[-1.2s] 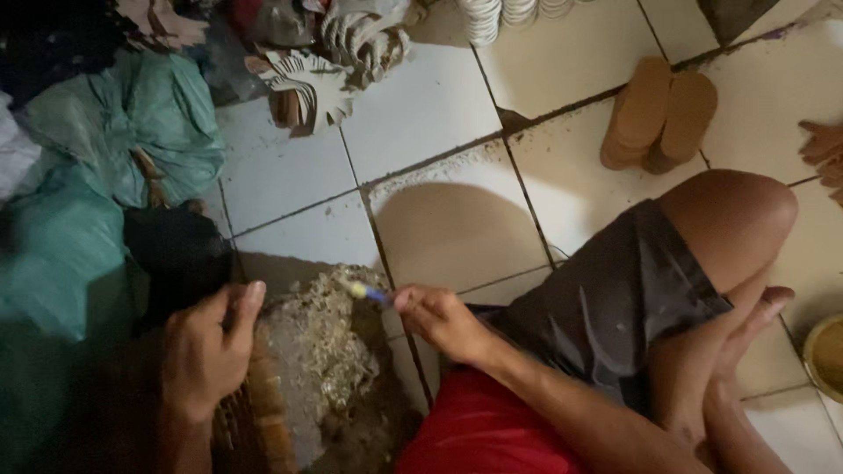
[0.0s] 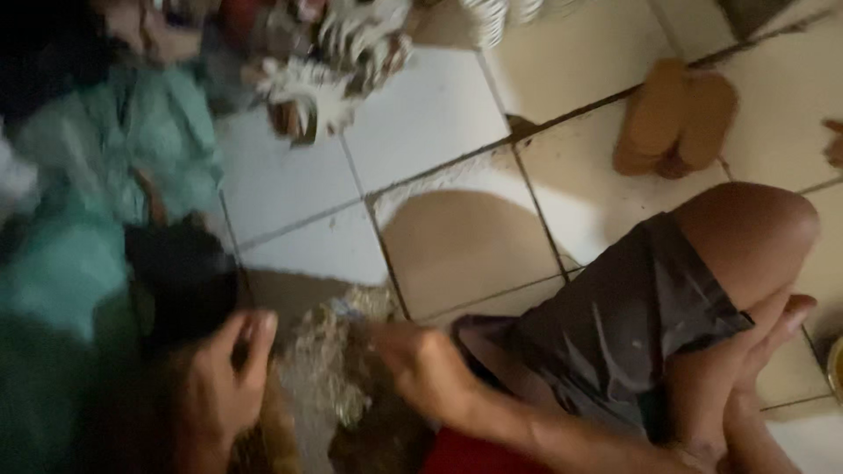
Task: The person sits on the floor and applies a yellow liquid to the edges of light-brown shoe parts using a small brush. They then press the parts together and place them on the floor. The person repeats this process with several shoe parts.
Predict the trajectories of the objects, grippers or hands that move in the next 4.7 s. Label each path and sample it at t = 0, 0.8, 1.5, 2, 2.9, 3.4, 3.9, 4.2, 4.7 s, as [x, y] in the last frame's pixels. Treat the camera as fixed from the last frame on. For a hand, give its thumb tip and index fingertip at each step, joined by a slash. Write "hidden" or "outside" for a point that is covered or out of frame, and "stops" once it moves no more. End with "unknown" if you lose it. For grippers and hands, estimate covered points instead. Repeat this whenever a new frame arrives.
blue toothbrush: [365, 320] [410, 309] [446, 239] outside [775, 145] outside outside outside outside
stacked light-brown insoles: [674, 118] [674, 118] [674, 118] [674, 118] [679, 119] outside outside stops
left hand: [266, 318]/[263, 318] [263, 306]/[258, 305] [247, 302]/[236, 297] [352, 166]/[331, 137] [726, 91]/[697, 96] outside outside [830, 281]/outside outside
right hand: [394, 350]/[383, 344] [419, 321]/[410, 313] [464, 285]/[456, 255] outside [762, 143]/[822, 111] outside outside outside outside

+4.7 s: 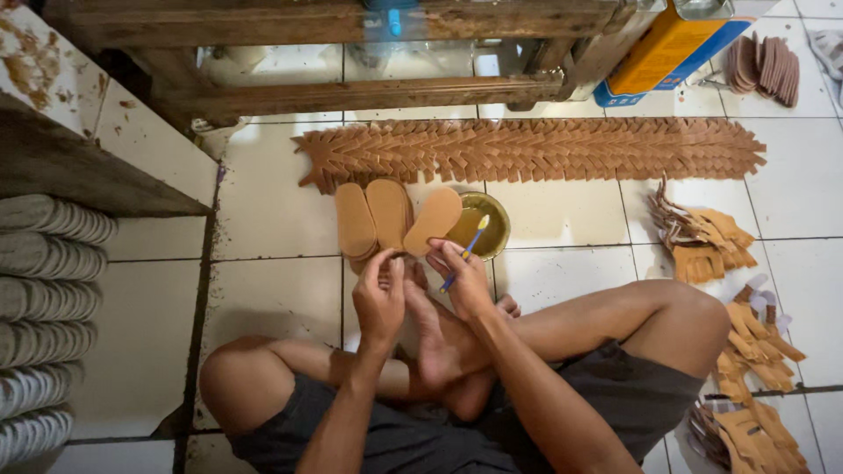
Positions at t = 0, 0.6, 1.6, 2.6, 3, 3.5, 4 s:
blue toothbrush: [468, 249] [450, 258] [620, 298] [611, 332] [552, 345] [617, 359] [640, 282]
single light-brown insole: [433, 221] [361, 270] [563, 288] [548, 328] [498, 339] [559, 333] [599, 277]
left hand: [398, 258]/[395, 250] [373, 296]/[386, 297] [392, 311]/[391, 294] [435, 305]/[433, 302] [417, 308]/[423, 304] [533, 295]/[524, 289] [492, 217]/[491, 200]
right hand: [445, 236]/[428, 234] [433, 263]/[424, 269] [588, 290]/[557, 291] [574, 327]/[554, 323] [522, 337]/[501, 341] [592, 338]/[571, 335] [606, 284]/[597, 289]

